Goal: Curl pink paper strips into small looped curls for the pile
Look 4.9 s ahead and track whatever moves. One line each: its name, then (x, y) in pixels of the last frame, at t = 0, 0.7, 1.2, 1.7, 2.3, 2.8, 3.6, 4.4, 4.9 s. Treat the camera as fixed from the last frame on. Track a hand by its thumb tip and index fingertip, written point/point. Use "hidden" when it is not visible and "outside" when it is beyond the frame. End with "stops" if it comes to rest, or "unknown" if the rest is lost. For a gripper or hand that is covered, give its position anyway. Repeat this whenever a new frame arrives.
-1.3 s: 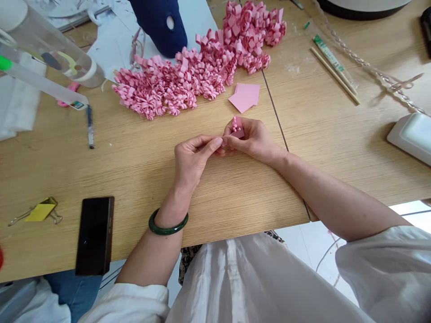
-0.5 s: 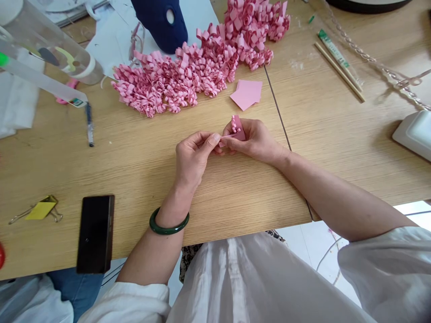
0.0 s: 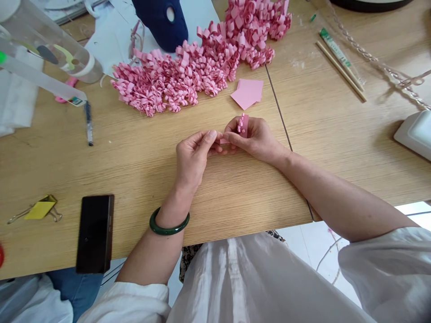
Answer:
left hand: (221, 126)/(221, 140) (223, 133)/(221, 139) (218, 136)/(220, 139) (222, 142)/(231, 134) (220, 132)/(222, 134) (221, 134)/(221, 136) (222, 136)/(218, 137) (221, 133)/(221, 135) (217, 135)/(217, 138)

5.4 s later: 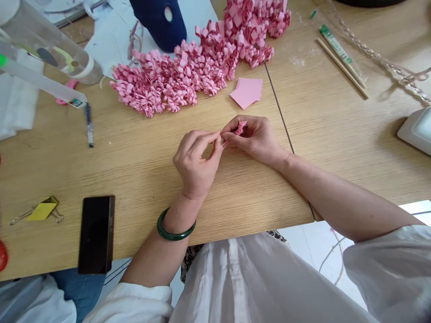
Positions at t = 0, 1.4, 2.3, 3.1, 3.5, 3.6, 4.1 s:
fringed pink paper piece with curled strips: (240, 127) (238, 130) (236, 128) (230, 126) (232, 125) (234, 124) (239, 127)
left hand: (220, 137)/(223, 138) (215, 133)/(219, 136) (216, 132)/(216, 133) (212, 132)/(216, 133) (218, 131)/(220, 138) (220, 131)/(221, 138) (220, 131)/(222, 134)

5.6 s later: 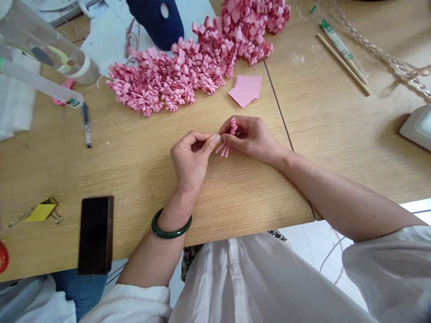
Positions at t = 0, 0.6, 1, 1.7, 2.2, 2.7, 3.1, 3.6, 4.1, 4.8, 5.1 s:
fringed pink paper piece with curled strips: (232, 130) (235, 129) (236, 125) (236, 126) (239, 129) (240, 127) (241, 129) (240, 127) (239, 127) stops
left hand: (220, 135)/(215, 139) (218, 132)/(219, 133) (214, 125)/(219, 132) (218, 132)/(220, 133) (218, 132)/(219, 138) (214, 128)/(219, 131) (218, 131)/(222, 135) (218, 129)/(220, 133) (218, 134)/(222, 135) (217, 133)/(222, 137) (219, 136)/(220, 140)
right hand: (216, 137)/(222, 139) (218, 131)/(224, 133) (218, 127)/(227, 130) (221, 131)/(225, 132) (218, 135)/(224, 134) stops

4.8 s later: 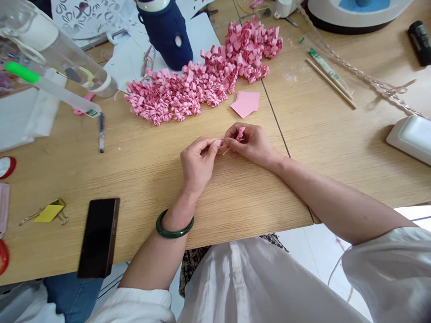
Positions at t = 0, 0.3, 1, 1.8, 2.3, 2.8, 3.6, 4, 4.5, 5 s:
fringed pink paper piece with curled strips: (240, 135) (238, 134) (233, 132) (230, 134) (229, 133) (226, 132) stops
left hand: (220, 140)/(225, 143) (222, 143)/(222, 146) (218, 138)/(222, 142) (225, 142)/(219, 147) (226, 142)/(215, 149) (225, 140)/(212, 144) (210, 129)/(218, 135) (216, 136)/(220, 139) (215, 134)/(219, 141) (217, 137)/(222, 138)
right hand: (223, 140)/(226, 141) (221, 141)/(226, 142) (221, 138)/(226, 142) (221, 142)/(224, 145) (221, 142)/(224, 141) (217, 137)/(223, 137) (217, 127)/(229, 138) (218, 128)/(228, 138) (217, 135)/(226, 140) (221, 137)/(230, 141)

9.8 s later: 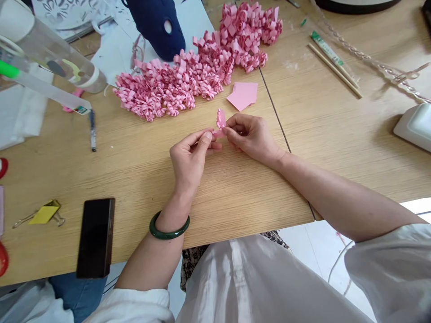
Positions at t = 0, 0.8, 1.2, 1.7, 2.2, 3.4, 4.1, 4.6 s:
fringed pink paper piece with curled strips: (220, 125) (218, 127) (217, 128) (215, 129) (220, 126) (218, 127) (215, 132) (213, 130)
left hand: (212, 129)/(214, 130) (215, 137)/(215, 140) (218, 136)/(213, 142) (221, 137)/(213, 143) (207, 125)/(209, 132) (217, 134)/(217, 136) (218, 139)/(214, 144) (219, 141)/(213, 141)
right hand: (217, 128)/(226, 134) (220, 133)/(222, 138) (221, 135)/(222, 139) (219, 137)/(222, 141) (221, 130)/(226, 134) (217, 132)/(223, 137) (218, 137)/(220, 140) (213, 138)/(220, 143)

